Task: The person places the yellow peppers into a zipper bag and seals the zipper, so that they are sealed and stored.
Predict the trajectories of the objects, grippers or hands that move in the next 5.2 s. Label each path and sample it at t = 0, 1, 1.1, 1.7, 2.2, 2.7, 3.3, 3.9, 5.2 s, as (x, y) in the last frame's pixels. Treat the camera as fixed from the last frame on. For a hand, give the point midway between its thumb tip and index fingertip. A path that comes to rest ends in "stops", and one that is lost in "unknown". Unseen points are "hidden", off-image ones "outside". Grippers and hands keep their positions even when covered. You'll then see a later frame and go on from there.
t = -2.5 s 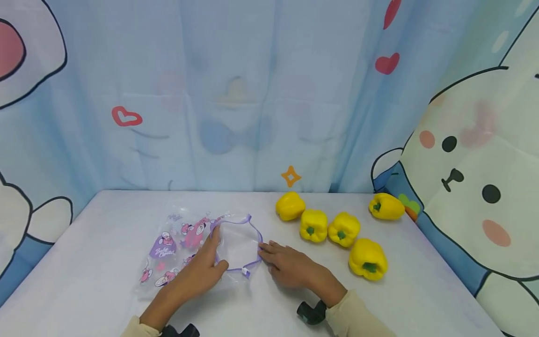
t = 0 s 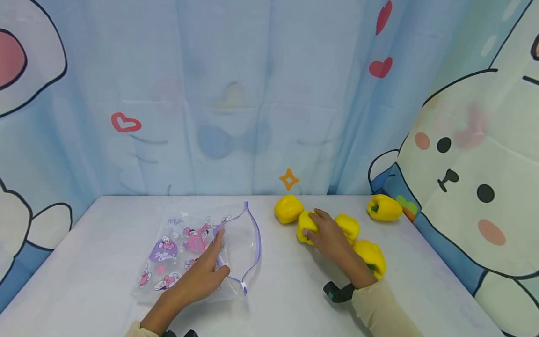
clear printed zipper bag: (200, 253) (204, 253) (204, 253) (213, 257) (216, 258) (216, 257) (217, 254) (215, 254) (210, 251)
yellow bell pepper: (309, 228) (282, 231) (279, 234) (264, 258) (263, 260) (260, 256) (258, 251) (241, 254) (241, 254)
left hand: (241, 243) (245, 243) (246, 244) (258, 250) (259, 255) (257, 252) (254, 247) (253, 246) (244, 239)
right hand: (321, 221) (299, 221) (296, 224) (279, 244) (275, 246) (276, 241) (277, 238) (276, 238) (321, 215)

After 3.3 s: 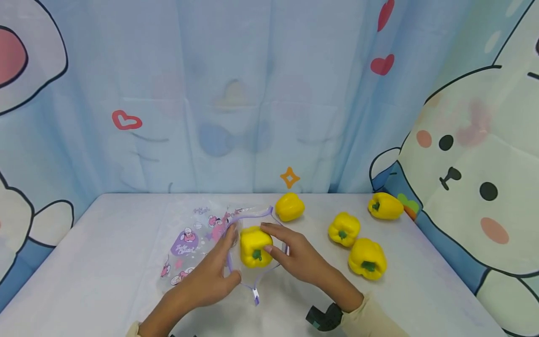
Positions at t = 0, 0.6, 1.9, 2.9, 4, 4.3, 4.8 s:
clear printed zipper bag: (217, 251) (215, 251) (210, 248) stops
yellow bell pepper: (256, 247) (237, 250) stops
yellow bell pepper: (344, 229) (344, 229) (344, 229) (344, 229) (337, 230) (335, 230) (333, 221)
left hand: (254, 244) (254, 243) (245, 236) (239, 232) stops
right hand: (277, 236) (276, 236) (321, 212) (360, 211) (351, 220) (349, 220) (349, 212)

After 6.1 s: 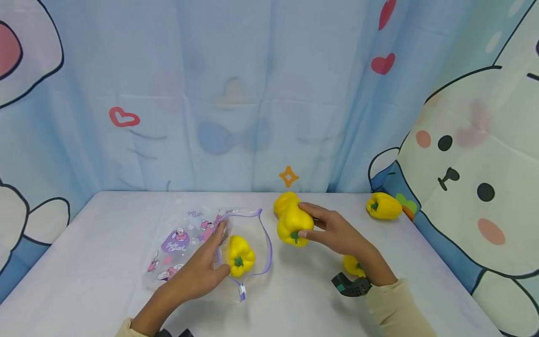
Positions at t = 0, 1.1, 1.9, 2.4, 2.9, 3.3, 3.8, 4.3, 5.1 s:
yellow bell pepper: (295, 227) (275, 247) (260, 260) (257, 257) (254, 253) (252, 252) (244, 265) (243, 265) (238, 252)
left hand: (244, 237) (246, 239) (253, 245) (251, 245) (252, 245) (251, 244) (251, 243) (249, 240) (243, 235)
right hand: (313, 217) (293, 237) (278, 248) (275, 245) (275, 242) (273, 244) (263, 255) (267, 255) (277, 238)

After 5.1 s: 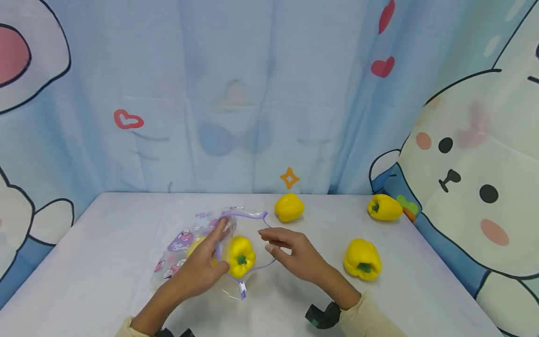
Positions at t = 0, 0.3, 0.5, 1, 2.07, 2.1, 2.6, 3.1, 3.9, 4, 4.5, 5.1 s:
clear printed zipper bag: (214, 251) (215, 249) (214, 249) (218, 245) (221, 243) stops
left hand: (245, 235) (244, 234) (244, 233) (243, 227) (240, 224) (240, 223) (241, 225) stops
right hand: (278, 238) (290, 231) (293, 227) (302, 220) (315, 198) (315, 198) (309, 200) (309, 202) (301, 202) (301, 201) (304, 199) (310, 196)

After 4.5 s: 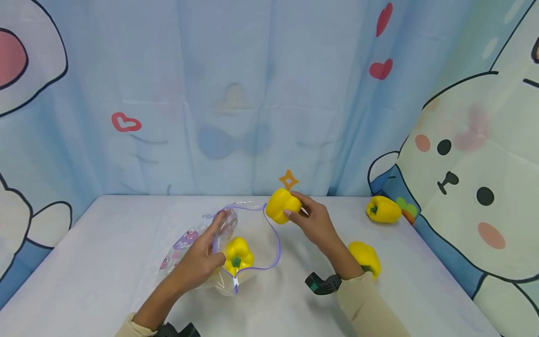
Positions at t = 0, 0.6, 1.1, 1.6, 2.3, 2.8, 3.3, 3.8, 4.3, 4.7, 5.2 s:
yellow bell pepper: (283, 206) (286, 201) (269, 221) (259, 236) (249, 246) (248, 248) (246, 250) (246, 252) (249, 258) stops
right hand: (303, 201) (307, 199) (290, 219) (280, 230) (269, 240) (267, 240) (264, 243) (267, 239) (272, 233) (267, 242) (287, 237)

